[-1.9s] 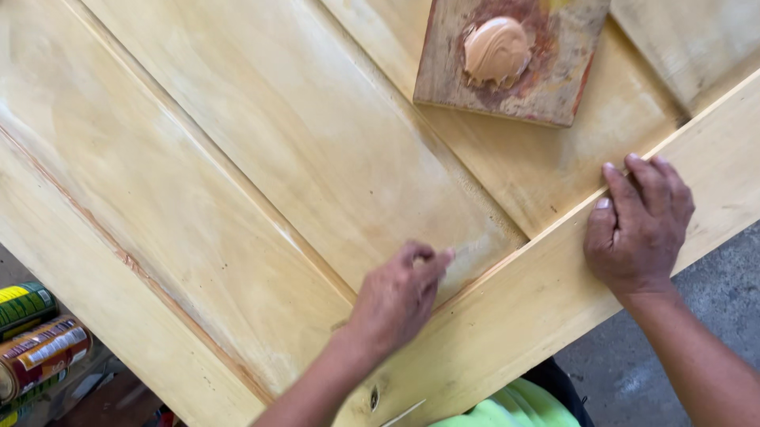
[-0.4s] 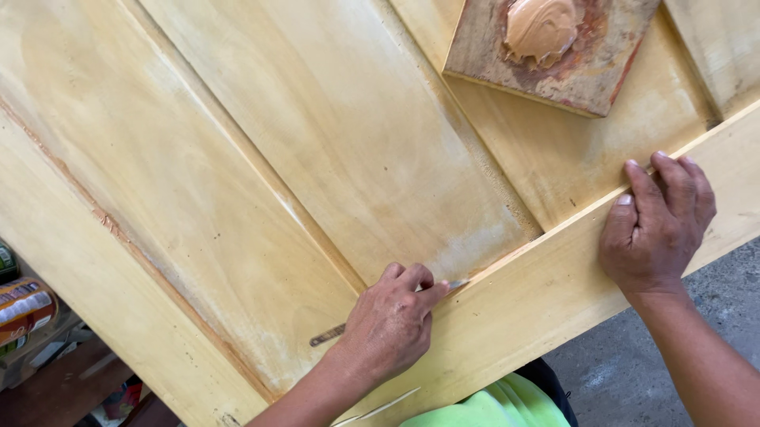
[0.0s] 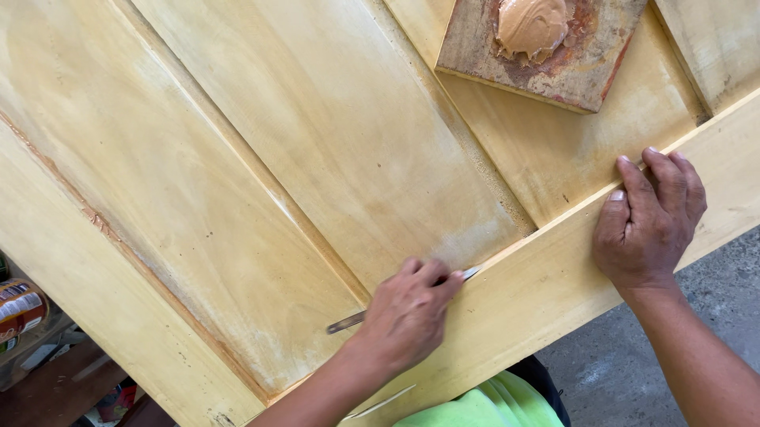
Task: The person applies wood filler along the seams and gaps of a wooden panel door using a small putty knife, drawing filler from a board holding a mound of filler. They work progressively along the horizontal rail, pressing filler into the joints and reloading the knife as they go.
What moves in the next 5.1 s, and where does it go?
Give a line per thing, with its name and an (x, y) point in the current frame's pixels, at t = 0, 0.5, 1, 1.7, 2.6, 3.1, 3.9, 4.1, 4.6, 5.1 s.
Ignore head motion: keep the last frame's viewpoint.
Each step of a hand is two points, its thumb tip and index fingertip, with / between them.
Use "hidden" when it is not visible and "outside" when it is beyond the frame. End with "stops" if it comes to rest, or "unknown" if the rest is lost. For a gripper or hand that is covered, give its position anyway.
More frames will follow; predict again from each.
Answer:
small metal putty knife: (404, 300) (429, 288) (369, 307) (599, 194) (667, 33) (678, 100) (690, 55) (660, 107) (624, 120) (626, 126)
left hand: (440, 297)/(460, 279) (473, 286)/(481, 267) (368, 323)/(379, 299) (382, 340)/(364, 315) (449, 413)/(430, 417) (488, 350)/(384, 358) (490, 344)/(391, 355) stops

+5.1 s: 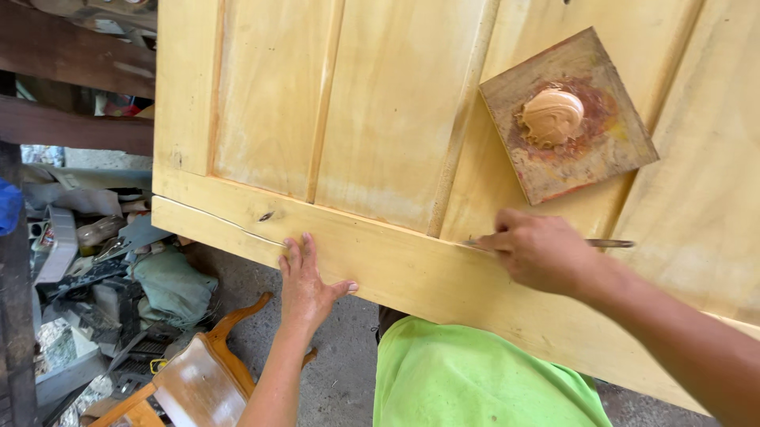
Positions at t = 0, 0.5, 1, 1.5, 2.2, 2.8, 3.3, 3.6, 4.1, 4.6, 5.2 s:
small metal putty knife: (549, 243) (538, 227) (529, 232) (534, 235) (570, 252) (555, 248) (578, 258) (548, 253) (614, 211) (615, 202) (646, 279)
right hand: (499, 250)/(474, 244) (508, 245)/(469, 227) (483, 242)/(458, 243) (486, 244)/(463, 246) (522, 259)/(495, 253) (504, 251)/(482, 242) (521, 254)/(498, 242) (501, 260)/(473, 253) (584, 200)/(574, 180) (568, 176)/(557, 161) (592, 282)/(562, 273)

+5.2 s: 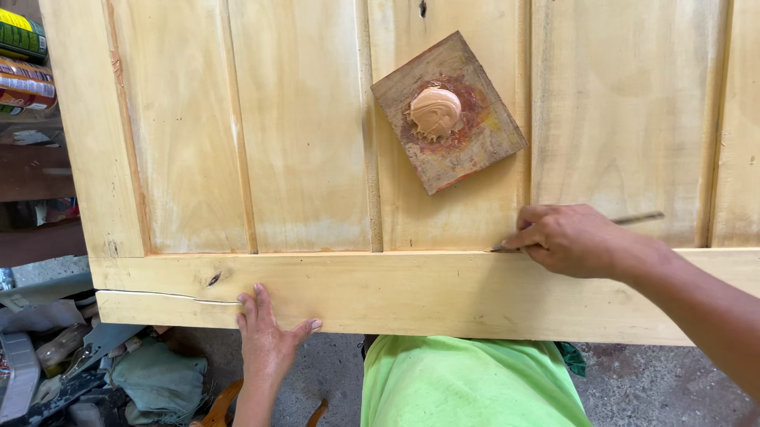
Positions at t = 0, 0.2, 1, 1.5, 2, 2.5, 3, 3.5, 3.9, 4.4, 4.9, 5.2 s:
small metal putty knife: (577, 231) (587, 214) (567, 209) (545, 219) (533, 228) (598, 222) (557, 223) (584, 227) (599, 238) (505, 197) (498, 196) (387, 214)
left hand: (323, 323)/(255, 288) (322, 321)/(253, 285) (325, 321)/(255, 285) (324, 321)/(254, 285) (322, 320)/(254, 283) (323, 323)/(255, 287) (322, 327)/(252, 292) (321, 328)/(251, 292) (318, 328)/(251, 294) (319, 267)/(312, 268) (314, 261)/(310, 260) (374, 233)/(382, 221)
right hand: (533, 248)/(508, 248) (530, 241)/(511, 248) (510, 238)/(483, 253) (503, 244)/(480, 250) (490, 242)/(463, 250) (529, 241)/(507, 247) (506, 242)/(483, 245) (520, 246)/(498, 247) (544, 253)/(520, 254) (465, 178)/(457, 163) (462, 170)/(455, 157) (395, 232)/(402, 190)

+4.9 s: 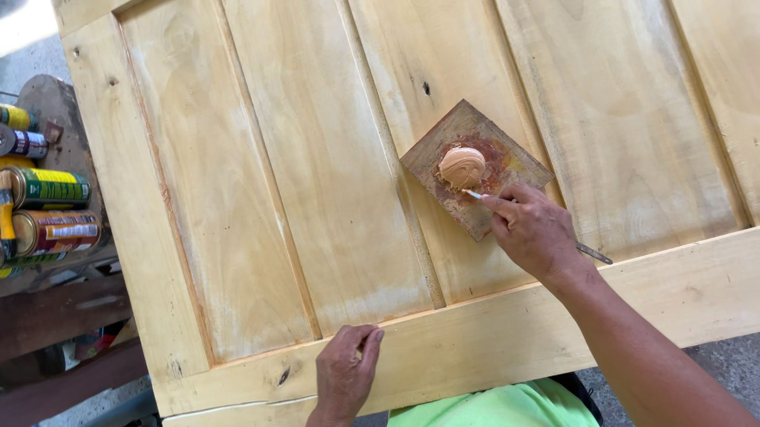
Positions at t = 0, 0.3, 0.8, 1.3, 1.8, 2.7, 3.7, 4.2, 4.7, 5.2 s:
small metal putty knife: (538, 227) (438, 268) (468, 278) (476, 286) (491, 280) (485, 283) (408, 234) (397, 235) (475, 294) (482, 296)
left hand: (378, 332)/(374, 332) (432, 290)/(433, 276) (493, 276)/(504, 266) (510, 294)/(526, 290) (516, 282)/(537, 282) (529, 288)/(545, 283) (433, 229)/(449, 204) (418, 232)/(441, 205) (507, 299)/(528, 288) (519, 296)/(539, 289)
right hand: (496, 211)/(486, 201) (452, 284)/(447, 243) (665, 255)/(716, 235) (658, 262)/(705, 240) (662, 261)/(708, 241) (663, 260)/(706, 240) (662, 270)/(703, 251) (660, 262)/(700, 248) (664, 264)/(703, 246) (663, 262)/(698, 249)

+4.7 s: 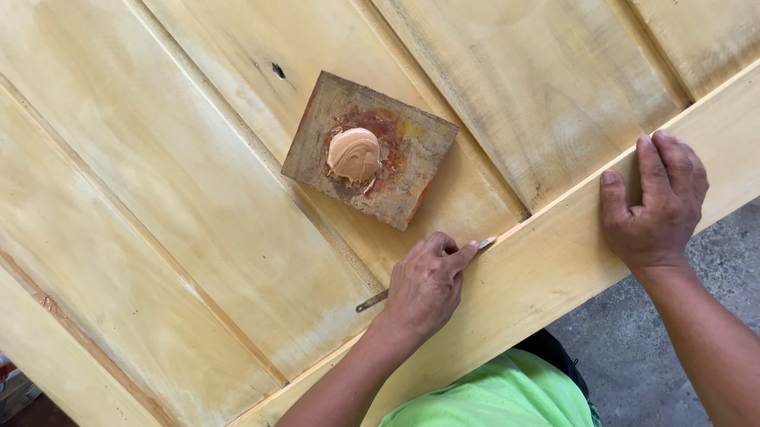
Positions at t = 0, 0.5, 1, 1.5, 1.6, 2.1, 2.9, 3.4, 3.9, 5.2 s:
small metal putty knife: (426, 275) (434, 276) (436, 274) (426, 280) (417, 283) (397, 295) (482, 195) (474, 183) (458, 186) (634, 53)
left hand: (461, 268)/(479, 248) (470, 263)/(489, 247) (472, 261)/(491, 247) (469, 267)/(484, 256) (454, 273)/(473, 255) (430, 287)/(449, 271) (353, 364)/(351, 370) (346, 370)/(344, 372) (366, 373)/(358, 370) (479, 319)/(364, 332)
right hand: (609, 171)/(646, 136) (609, 168)/(641, 140) (609, 168)/(640, 140) (610, 172)/(639, 141) (610, 171)/(638, 143) (613, 166)/(642, 140) (437, 192)/(420, 179) (429, 182)/(412, 169) (420, 187)/(398, 178) (609, 124)/(591, 153)

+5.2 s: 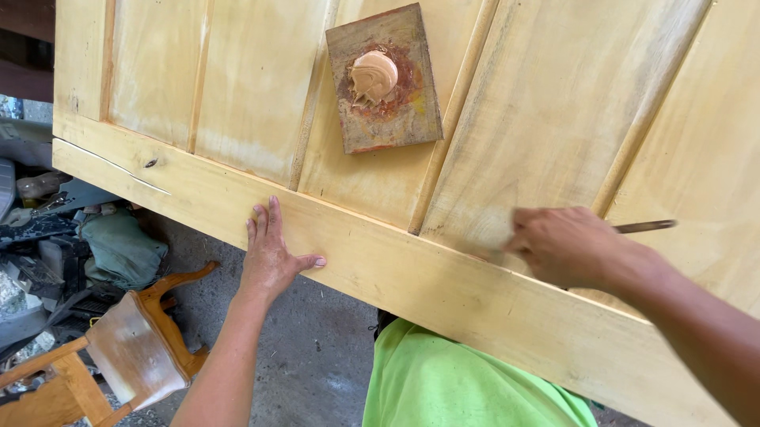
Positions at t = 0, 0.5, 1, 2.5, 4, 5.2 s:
small metal putty knife: (587, 236) (573, 248) (539, 246) (520, 241) (596, 248) (553, 264)
right hand: (523, 253)/(500, 259) (511, 253)/(480, 260) (492, 253)/(470, 246) (472, 244)/(451, 245) (525, 255)/(512, 262) (497, 253)/(478, 243)

